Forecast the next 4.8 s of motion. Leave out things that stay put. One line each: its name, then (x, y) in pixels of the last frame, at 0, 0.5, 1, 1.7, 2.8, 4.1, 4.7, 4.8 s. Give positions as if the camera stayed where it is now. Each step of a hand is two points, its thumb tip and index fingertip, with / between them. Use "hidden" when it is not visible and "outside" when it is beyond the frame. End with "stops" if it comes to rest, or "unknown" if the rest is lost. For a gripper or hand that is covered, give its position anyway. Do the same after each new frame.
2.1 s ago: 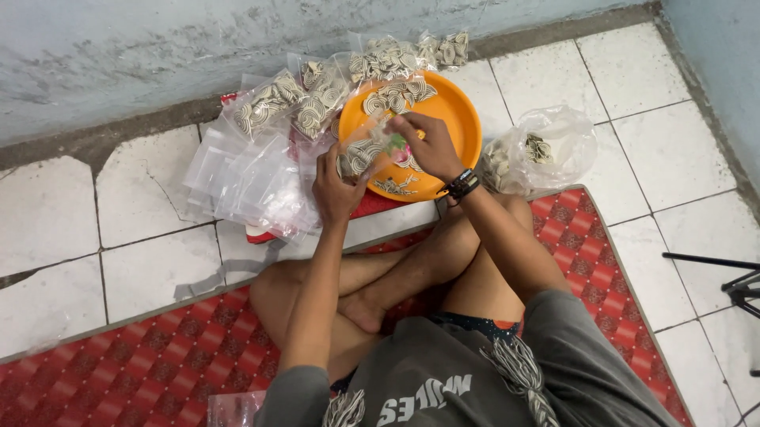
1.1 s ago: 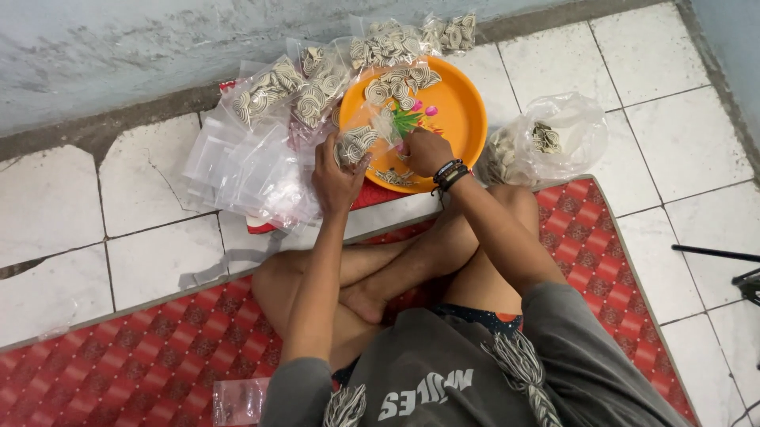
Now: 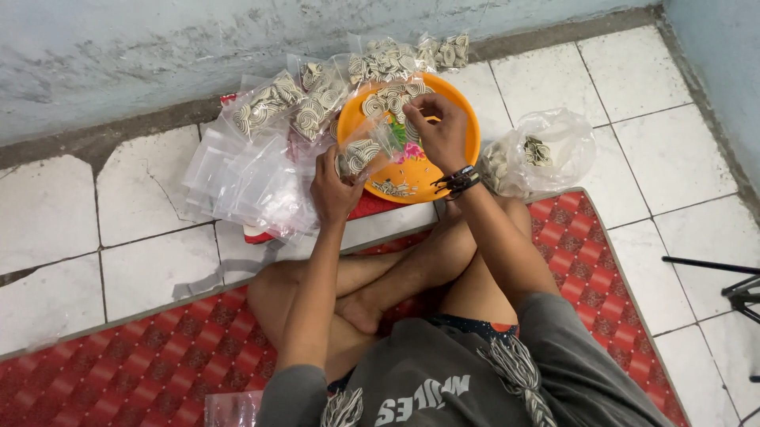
right hand: (403, 108)/(412, 105) (394, 101)/(401, 102) (396, 126)/(402, 124) (400, 134)/(397, 131) (387, 163)/(395, 153) (423, 131)/(426, 121) (392, 190)/(389, 175) (389, 192)/(387, 179)

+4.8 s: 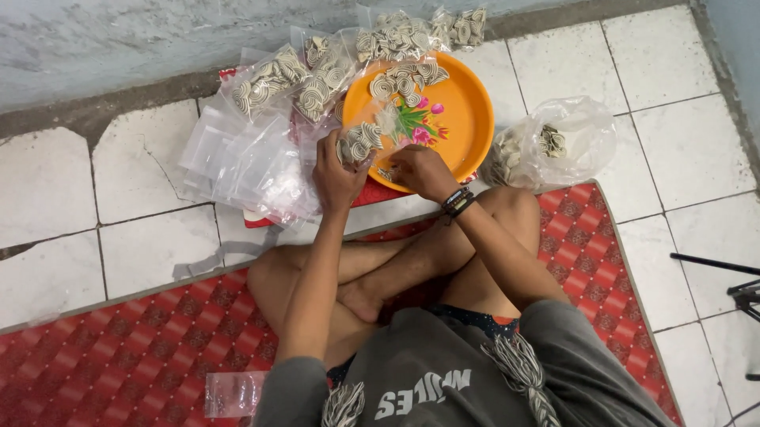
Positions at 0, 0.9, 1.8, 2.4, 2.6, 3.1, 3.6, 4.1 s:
right hand: (395, 176)/(394, 163) (388, 125)/(394, 109) (440, 127)/(441, 121) (406, 91)/(407, 93) (408, 99)/(409, 100) (414, 111)/(415, 111) (394, 133)/(393, 128) (380, 137)/(382, 135)

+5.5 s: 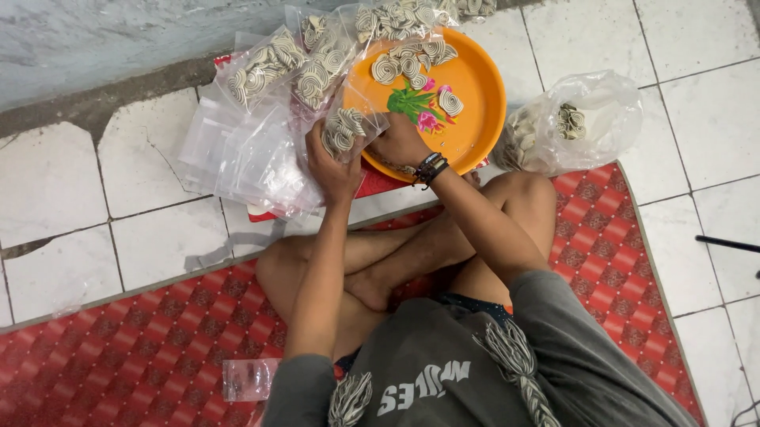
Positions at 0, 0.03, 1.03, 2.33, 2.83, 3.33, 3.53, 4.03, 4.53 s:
right hand: (362, 137)/(367, 135) (362, 137)/(368, 135) (370, 146)/(374, 141) (375, 93)/(375, 77) (392, 101)/(392, 93) (389, 142)/(387, 136) (381, 134)/(378, 126) (364, 119)/(367, 117) (357, 111)/(362, 112)

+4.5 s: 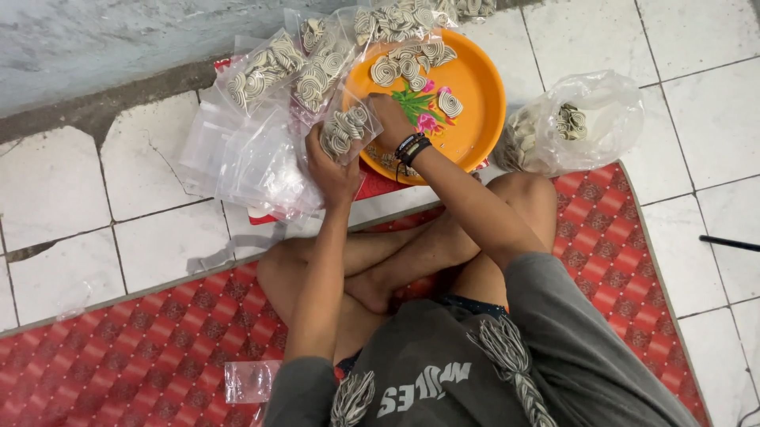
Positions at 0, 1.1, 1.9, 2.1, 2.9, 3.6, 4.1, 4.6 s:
right hand: (358, 115)/(362, 116) (363, 129)/(367, 123) (387, 83)/(389, 82) (370, 88)/(371, 87) (374, 89)/(371, 89) (368, 87)/(374, 100) (369, 95)/(371, 120) (397, 91)/(396, 89)

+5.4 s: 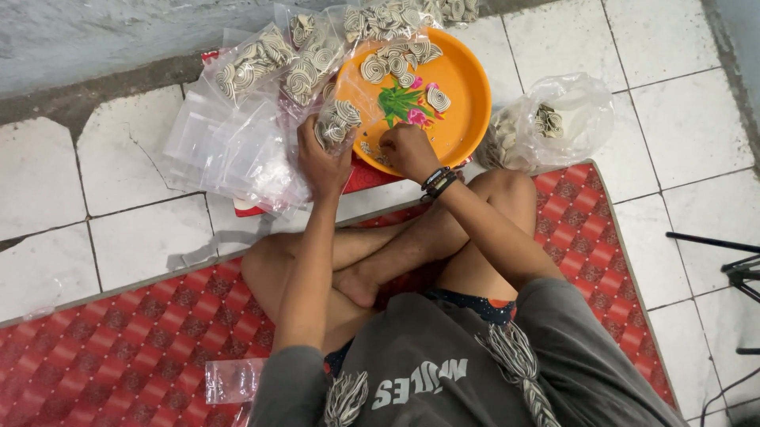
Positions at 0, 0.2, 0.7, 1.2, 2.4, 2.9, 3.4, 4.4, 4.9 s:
right hand: (386, 151)/(383, 146) (387, 148)/(383, 143) (393, 153)/(389, 147) (399, 141)/(397, 134) (391, 78)/(388, 66) (423, 92)/(422, 79) (389, 81)/(392, 59) (425, 124)/(424, 118) (414, 134)/(412, 128)

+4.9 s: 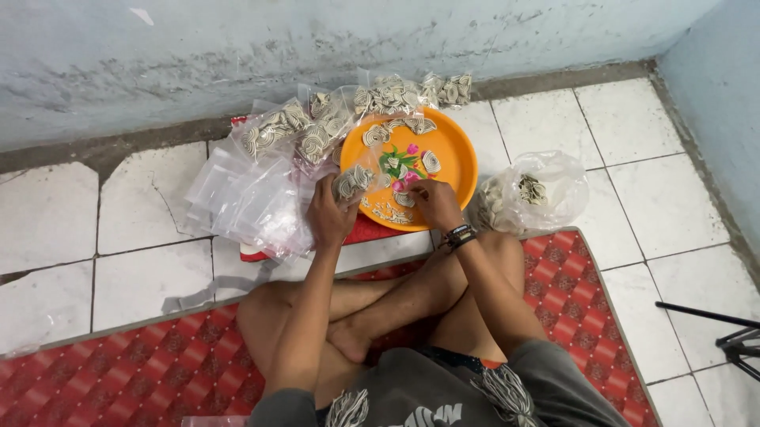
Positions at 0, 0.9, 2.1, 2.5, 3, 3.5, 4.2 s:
striped spiral cracker: (405, 198) (413, 156) hidden hidden hidden hidden hidden
right hand: (413, 196)/(410, 190) (423, 157)/(424, 152) (391, 186)/(387, 183) (405, 188)/(404, 182) (417, 184)/(413, 181) (400, 155)/(403, 140) (389, 166)/(390, 157)

